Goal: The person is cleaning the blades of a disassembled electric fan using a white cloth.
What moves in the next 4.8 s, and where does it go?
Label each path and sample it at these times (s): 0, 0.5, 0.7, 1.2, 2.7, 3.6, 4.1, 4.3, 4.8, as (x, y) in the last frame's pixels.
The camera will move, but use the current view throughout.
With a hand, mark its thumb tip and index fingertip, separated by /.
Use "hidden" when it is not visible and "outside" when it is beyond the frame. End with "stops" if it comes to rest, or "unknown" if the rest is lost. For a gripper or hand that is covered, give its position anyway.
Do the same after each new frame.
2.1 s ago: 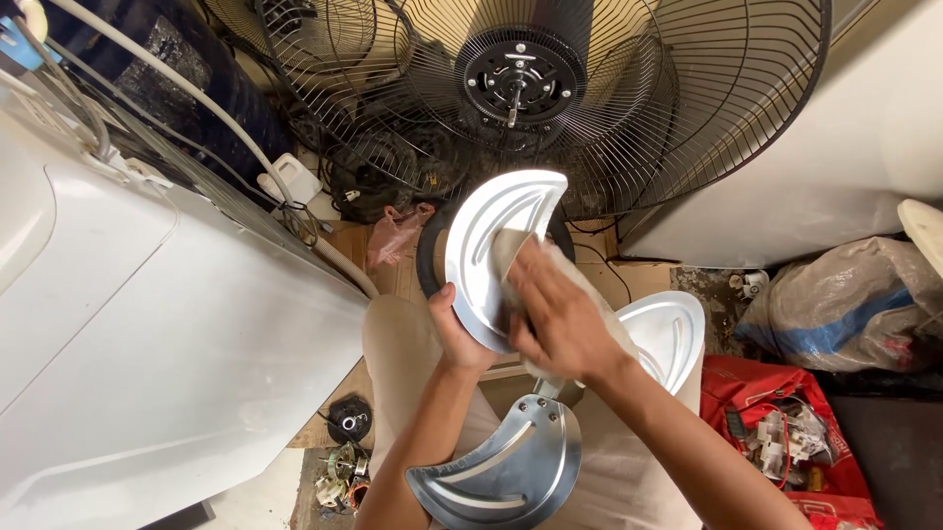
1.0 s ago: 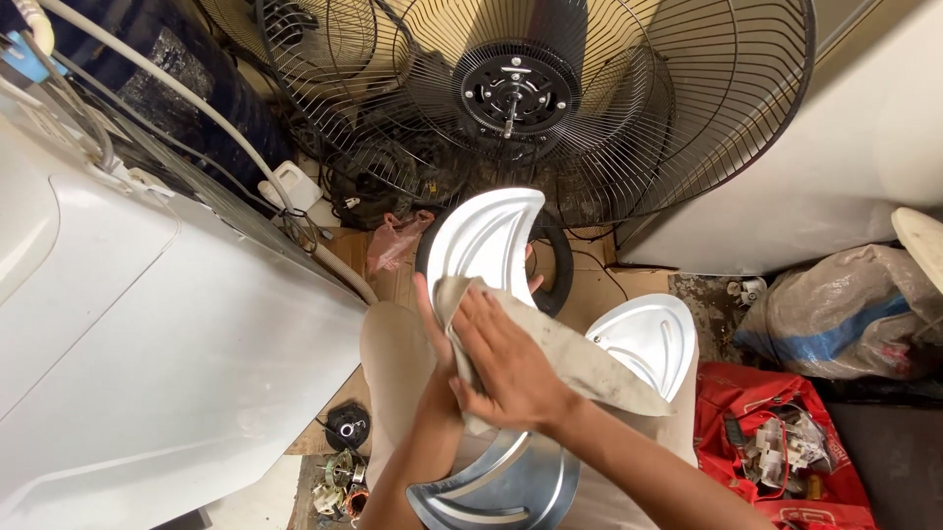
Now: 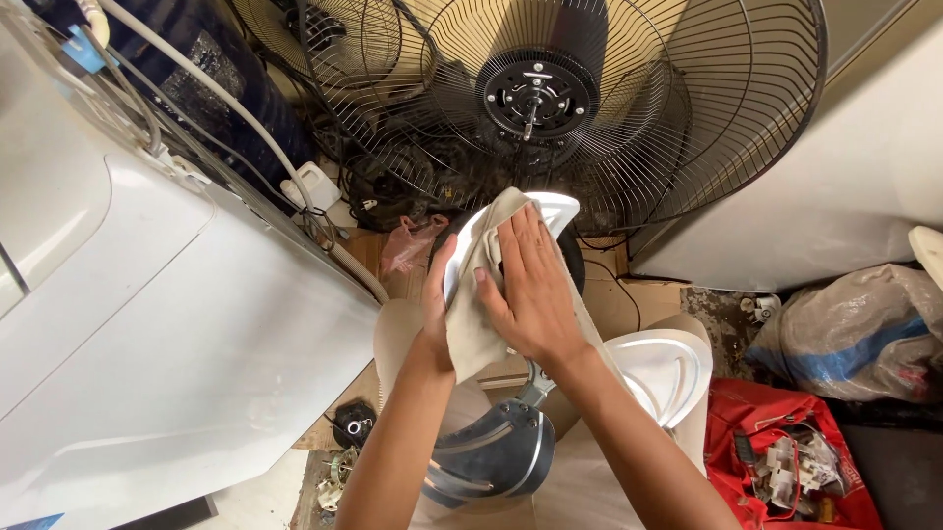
silver three-blade fan propeller: (536, 381) (534, 386) (536, 382) (536, 360) (534, 357) (534, 349) (537, 351) (534, 357) (539, 349)
off-white cleaning cloth: (486, 287) (471, 294) (497, 348) (447, 370) (452, 315) (448, 358) (458, 364) (479, 310) (450, 365)
left hand: (472, 290)/(456, 247) (454, 276)/(461, 256) (450, 273)/(464, 259) (436, 263)/(466, 265) (425, 273)/(475, 260) (459, 315)/(439, 275) (421, 286)/(459, 262) (428, 285)/(460, 269) (413, 269)/(482, 232)
right hand: (476, 288)/(494, 221) (444, 290)/(467, 227) (423, 368)/(428, 298) (442, 349)/(434, 314) (456, 281)/(454, 253) (461, 333)/(458, 311) (472, 343)/(471, 322) (497, 288)/(497, 267) (461, 349)/(457, 328)

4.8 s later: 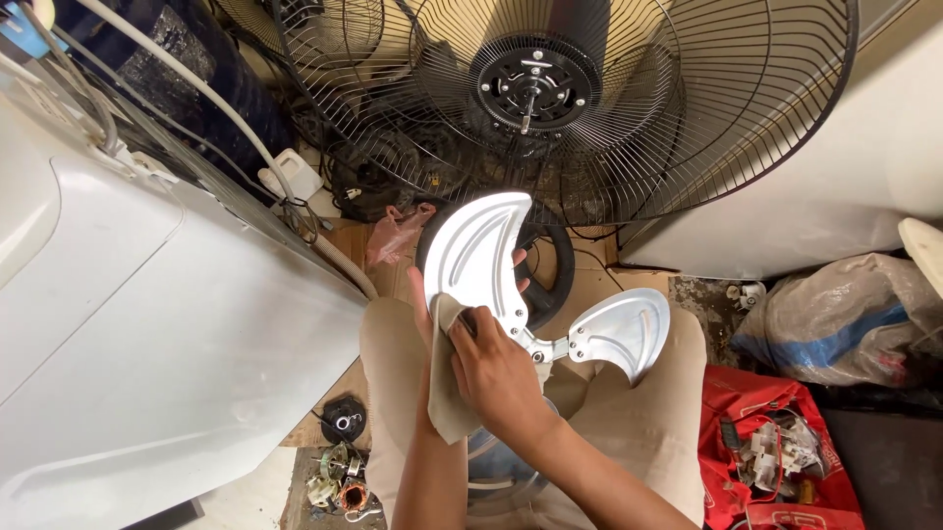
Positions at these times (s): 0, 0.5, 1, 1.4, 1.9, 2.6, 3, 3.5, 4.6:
off-white cleaning cloth: (446, 371) (450, 385) (480, 397) (491, 384) (488, 363) (468, 369) (485, 300) (493, 300) (511, 282)
left hand: (406, 273)/(477, 233) (409, 276)/(476, 236) (407, 282)/(468, 234) (427, 292)/(461, 237) (412, 279)/(460, 246) (411, 286)/(453, 247) (416, 288)/(444, 265) (422, 290)/(449, 266) (416, 299)/(443, 270)
right hand: (458, 355)/(454, 333) (462, 370)/(457, 352) (493, 385)/(485, 362) (506, 367)/(505, 344) (502, 344)/(499, 334) (476, 350)/(486, 345) (493, 249)/(501, 255) (503, 246)/(504, 257) (516, 235)/(520, 239)

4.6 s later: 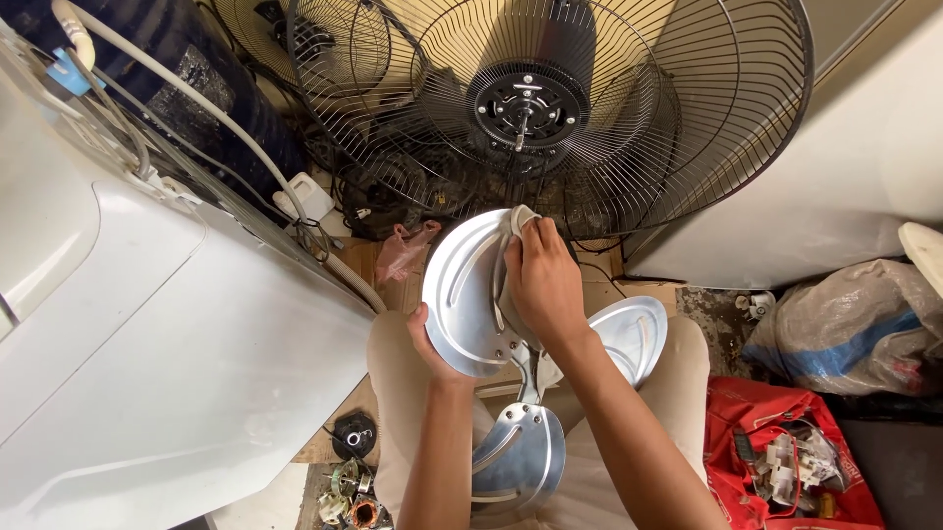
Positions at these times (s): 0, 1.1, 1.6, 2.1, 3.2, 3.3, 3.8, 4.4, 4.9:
off-white cleaning cloth: (510, 287) (554, 282) (547, 282) (554, 280) (565, 266) (573, 264) (541, 286) (530, 272) (564, 268)
left hand: (418, 306)/(444, 278) (418, 318)/(443, 287) (428, 328)/(450, 288) (437, 327)/(456, 288) (441, 327)/(456, 286) (441, 326)/(457, 286) (439, 325)/(461, 289) (438, 318)/(469, 287) (427, 313)/(454, 279)
right hand: (513, 241)/(517, 245) (582, 241)/(566, 213) (546, 226)/(535, 236) (564, 211)/(555, 233) (579, 208)/(562, 228) (589, 206)/(573, 220) (513, 220)/(513, 244) (526, 207)/(523, 222) (602, 213)/(588, 208)

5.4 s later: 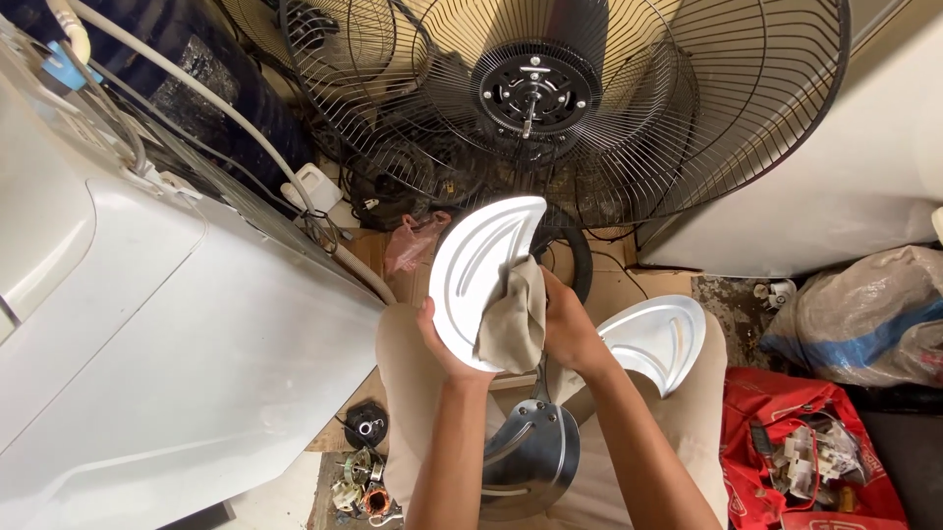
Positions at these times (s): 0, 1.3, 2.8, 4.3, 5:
off-white cleaning cloth: (516, 319) (523, 293) (504, 309) (516, 296) (494, 368)
right hand: (507, 324)/(511, 277) (511, 265)/(520, 273) (495, 307)/(503, 310) (481, 330)/(479, 300) (446, 426)/(456, 354)

